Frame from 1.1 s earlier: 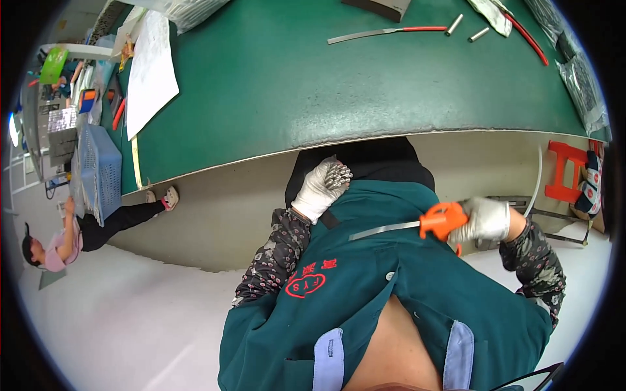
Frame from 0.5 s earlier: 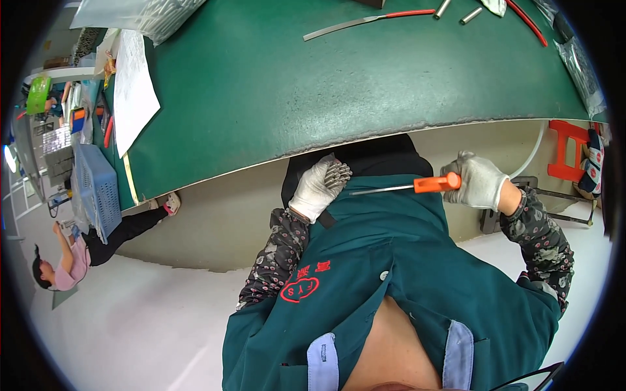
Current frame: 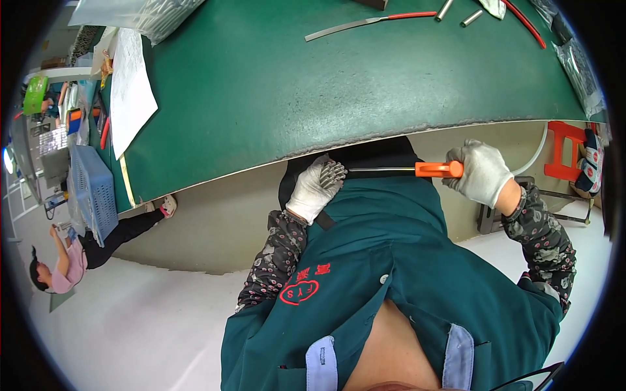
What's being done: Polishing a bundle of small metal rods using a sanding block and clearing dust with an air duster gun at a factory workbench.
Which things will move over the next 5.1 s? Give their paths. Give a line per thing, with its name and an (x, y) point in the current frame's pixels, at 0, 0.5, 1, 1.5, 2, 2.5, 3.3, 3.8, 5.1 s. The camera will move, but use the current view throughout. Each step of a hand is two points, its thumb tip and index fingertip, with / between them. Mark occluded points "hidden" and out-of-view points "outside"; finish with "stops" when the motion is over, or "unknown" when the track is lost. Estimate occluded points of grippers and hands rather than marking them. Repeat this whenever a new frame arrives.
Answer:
orange air duster gun: (441, 170) (433, 170) (432, 161) (431, 169) (430, 173) (438, 167) (439, 166) (433, 174) (427, 176)

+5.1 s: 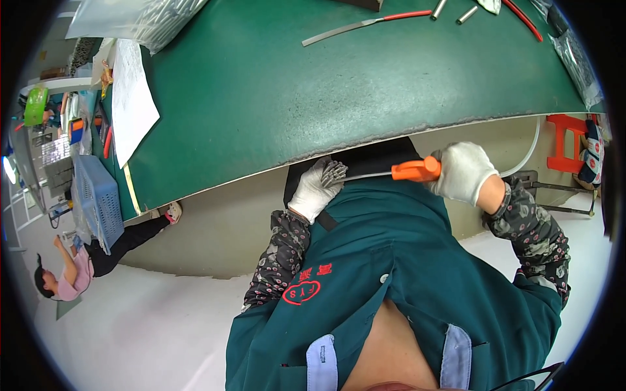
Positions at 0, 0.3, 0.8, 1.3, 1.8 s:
orange air duster gun: (419, 170) (423, 160) (466, 115) outside outside
bundle of small metal rods: (334, 173) (329, 173) (318, 168) (317, 169) (229, 81)
left hand: (341, 183)/(340, 165) (340, 182)/(337, 166) (329, 179)/(324, 164) (333, 184)/(322, 152) (251, 99)/(252, 72)
right hand: (434, 173)/(441, 164) (437, 172)/(442, 163) (464, 147)/(459, 119) outside outside

